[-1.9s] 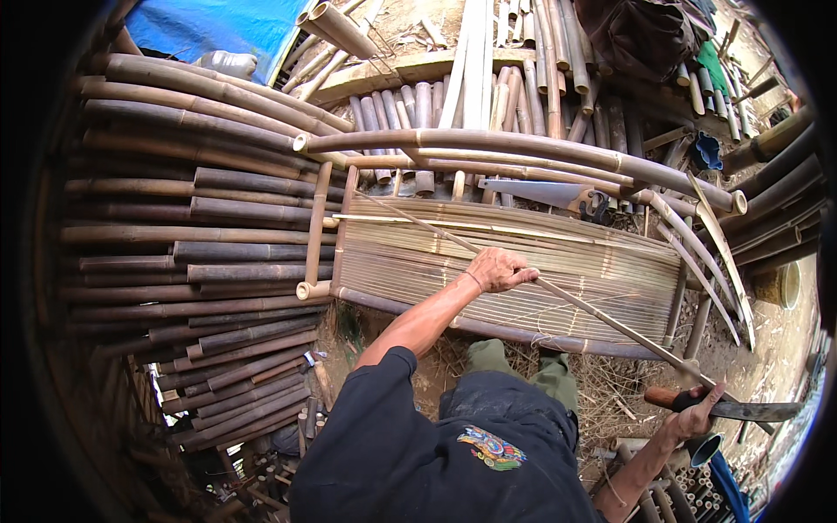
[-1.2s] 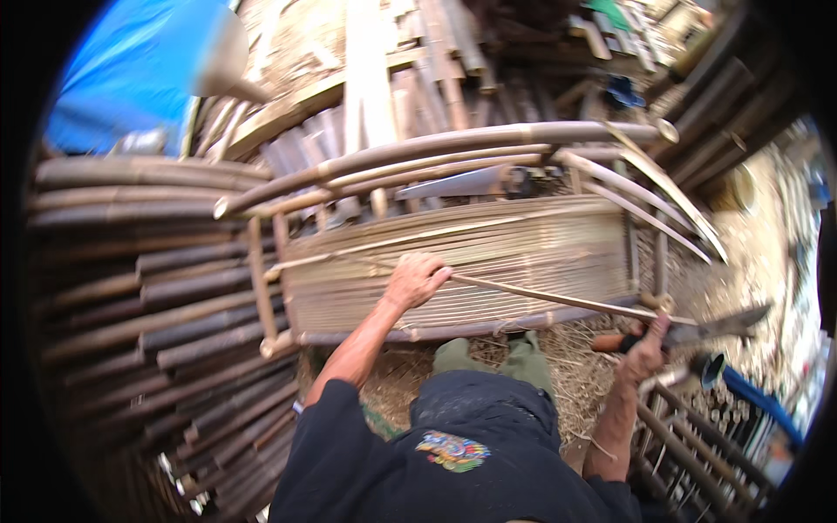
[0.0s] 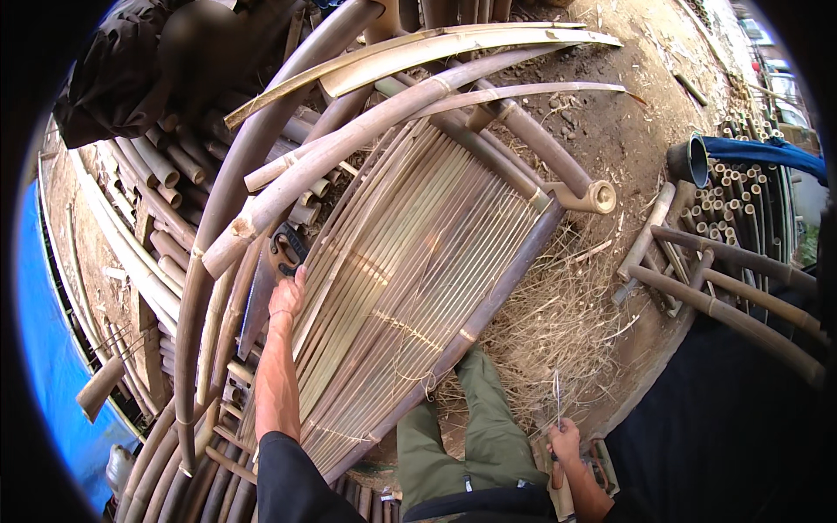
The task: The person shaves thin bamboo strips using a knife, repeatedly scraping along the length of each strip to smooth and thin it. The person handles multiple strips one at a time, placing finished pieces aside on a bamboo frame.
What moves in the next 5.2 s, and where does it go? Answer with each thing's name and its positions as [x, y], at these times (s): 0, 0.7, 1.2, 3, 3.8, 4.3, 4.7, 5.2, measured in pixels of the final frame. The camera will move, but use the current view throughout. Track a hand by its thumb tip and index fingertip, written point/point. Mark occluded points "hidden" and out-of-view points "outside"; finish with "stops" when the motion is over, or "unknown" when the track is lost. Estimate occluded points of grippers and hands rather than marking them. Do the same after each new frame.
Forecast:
large knife with wooden handle: [558, 416] [549, 418] [547, 415] [523, 504] outside outside outside outside
long thin bamboo strip: [330, 248] [330, 248] [338, 265] hidden outside outside outside outside
left hand: [301, 265]/[294, 286] [318, 257]/[304, 265] [345, 263]/[312, 251] unknown
right hand: [551, 425]/[555, 423] [543, 424]/[548, 420] [541, 424]/[547, 419] [511, 508]/[512, 507] outside outside outside outside

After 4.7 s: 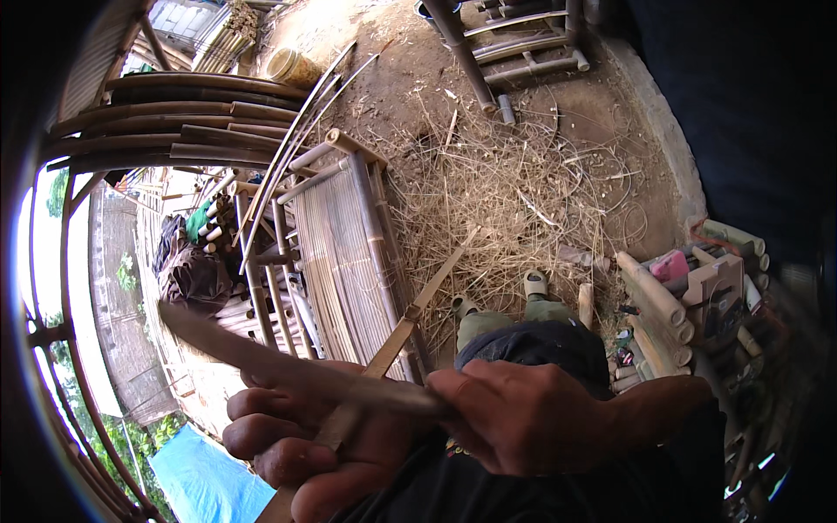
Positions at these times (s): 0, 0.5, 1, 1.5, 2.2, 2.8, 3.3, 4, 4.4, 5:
large knife with wooden handle: [353, 388] [467, 275] [448, 259] [439, 240] [490, 238] [446, 242] [483, 237] [427, 219] [331, 193] [307, 272]
long thin bamboo strip: [360, 392] [384, 373] [405, 244] [407, 232] [422, 215] [441, 222] [426, 218] [328, 302] [326, 324] [287, 241]
left hand: outside/[323, 450] [283, 515]/[321, 436] [365, 291]/[382, 269] [341, 289]/[368, 266] [374, 251]/[389, 239] [400, 232]/[413, 229] [367, 239]/[384, 235] [294, 332]/[305, 318] [323, 342]/[313, 325] [311, 284]/[319, 278]
right hand: [456, 399]/[467, 381] [495, 312]/[507, 314] [473, 277]/[482, 278] [451, 259]/[461, 264] [495, 247]/[506, 255] [469, 242]/[476, 247] [492, 247]/[497, 251] [410, 222]/[415, 231] [316, 209]/[329, 218] [310, 274]/[328, 239]

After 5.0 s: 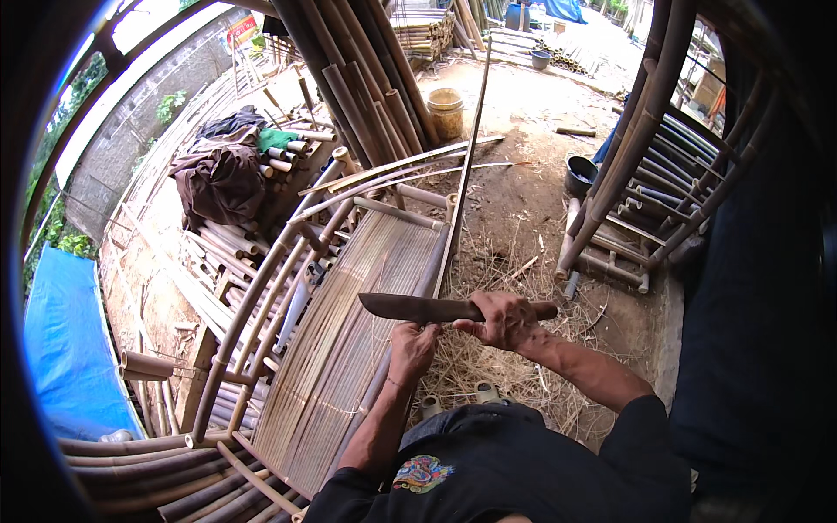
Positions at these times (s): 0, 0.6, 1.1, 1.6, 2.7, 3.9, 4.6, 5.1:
large knife with wooden handle: [447, 310] [487, 255] [510, 229] [555, 186] [479, 266] [542, 194] [593, 137] [549, 174]
long thin bamboo strip: [442, 268] [464, 279] [475, 281] [500, 278] [464, 264] [487, 277] [507, 282] [467, 273]
left hand: [438, 320]/[441, 319] [446, 354]/[446, 342] [420, 408]/[423, 394] [418, 427]/[421, 411] [456, 304]/[468, 298] [427, 417]/[435, 406] [409, 453]/[421, 447] [428, 362]/[445, 353]
right hand: [461, 316]/[484, 300] [492, 273]/[511, 272] [524, 244]/[537, 244] [559, 204]/[570, 212] [484, 297]/[500, 288] [546, 215]/[556, 220] [598, 156]/[609, 167] [551, 199]/[563, 208]

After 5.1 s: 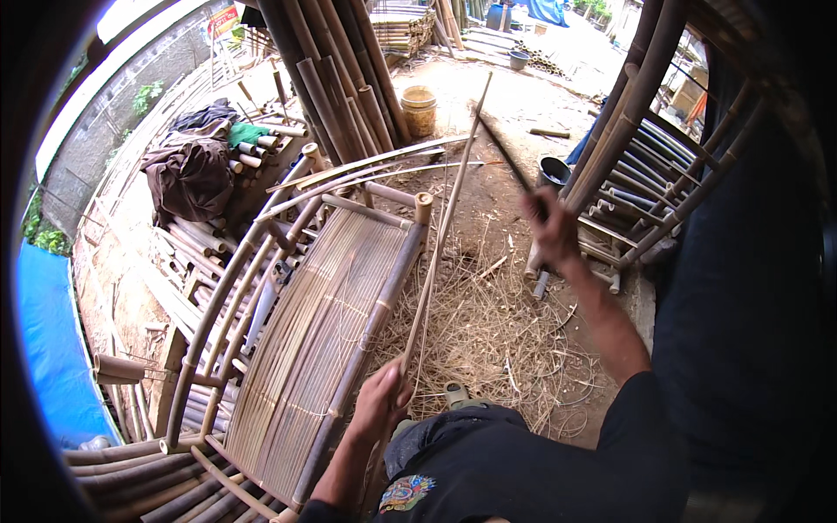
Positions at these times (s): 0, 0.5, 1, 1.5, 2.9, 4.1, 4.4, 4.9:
large knife with wooden handle: [518, 177] [460, 237] [508, 194] [612, 136] [488, 227] [519, 215] [526, 212] [469, 264]
long thin bamboo strip: [430, 277] [435, 289] [457, 297] [488, 309] [445, 301] [496, 312] [320, 306] [405, 315]
left hand: [392, 369]/[410, 359] [414, 336]/[428, 323] [387, 447]/[404, 434] [352, 490]/[371, 479] [409, 412]/[412, 391] [377, 486]/[383, 468] [330, 387]/[323, 376] [425, 357]/[413, 338]
right hand: [519, 203]/[531, 211] [464, 259]/[487, 263] [520, 209]/[537, 217] [604, 140]/[609, 167] [491, 247]/[507, 249] [619, 145]/[619, 171] [514, 224]/[514, 240] [449, 258]/[452, 273]

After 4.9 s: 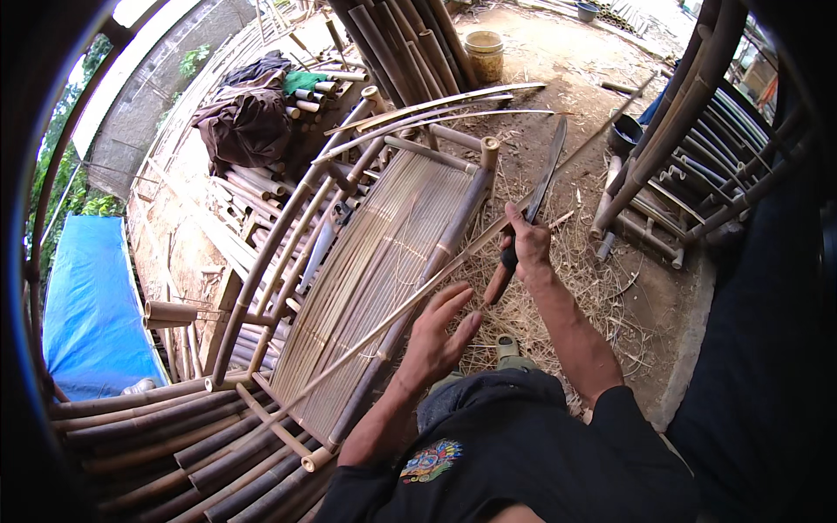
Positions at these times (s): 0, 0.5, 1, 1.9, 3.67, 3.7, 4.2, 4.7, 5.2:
large knife with wooden handle: [531, 212] [484, 258] [487, 252] [557, 193] [501, 241] [510, 234] [499, 253] [584, 171] [558, 217]
long thin bamboo strip: [458, 261] [469, 246] [480, 254] [521, 249] [496, 242] [497, 243] [510, 238] [536, 225] [536, 218]
left hand: [473, 310]/[463, 287] [460, 297]/[466, 292] [467, 314]/[472, 305] [460, 373]/[465, 361] [469, 309]/[477, 335] [469, 313]/[476, 339] [471, 333]/[476, 357] [433, 403]/[435, 423] [404, 424]/[404, 442]
right hand: [510, 203]/[512, 220] [488, 269]/[516, 259] [487, 277]/[514, 267] [556, 201]/[577, 209] [502, 276]/[529, 262] [508, 266]/[534, 255] [518, 266]/[539, 253] [582, 190]/[601, 204] [590, 203]/[605, 191]

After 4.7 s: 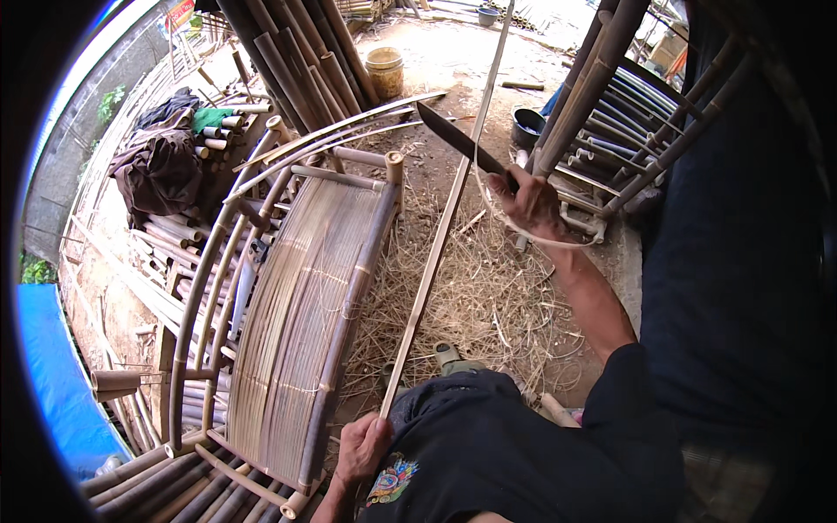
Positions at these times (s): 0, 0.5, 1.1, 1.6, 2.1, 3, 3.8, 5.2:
large knife with wooden handle: [487, 162] [467, 210] [489, 169] [405, 298] [417, 238] [416, 245] [450, 190] [510, 120]
long thin bamboo strip: [446, 222] [447, 216] [453, 239] [395, 255] [404, 248] [407, 238] [419, 233] [457, 230]
left hand: [382, 414]/[390, 435] [362, 442]/[367, 460] [397, 406]/[407, 399] [393, 321]/[393, 309] [395, 338]/[393, 320] [391, 328]/[398, 309] [402, 345]/[409, 326] [371, 442]/[385, 439]
right hand: [487, 181]/[509, 191] [496, 191]/[511, 178] [465, 169]/[462, 188] [412, 311]/[437, 285] [422, 269]/[446, 258] [436, 264]/[456, 257] [449, 235]/[467, 236] [508, 146]/[512, 160]

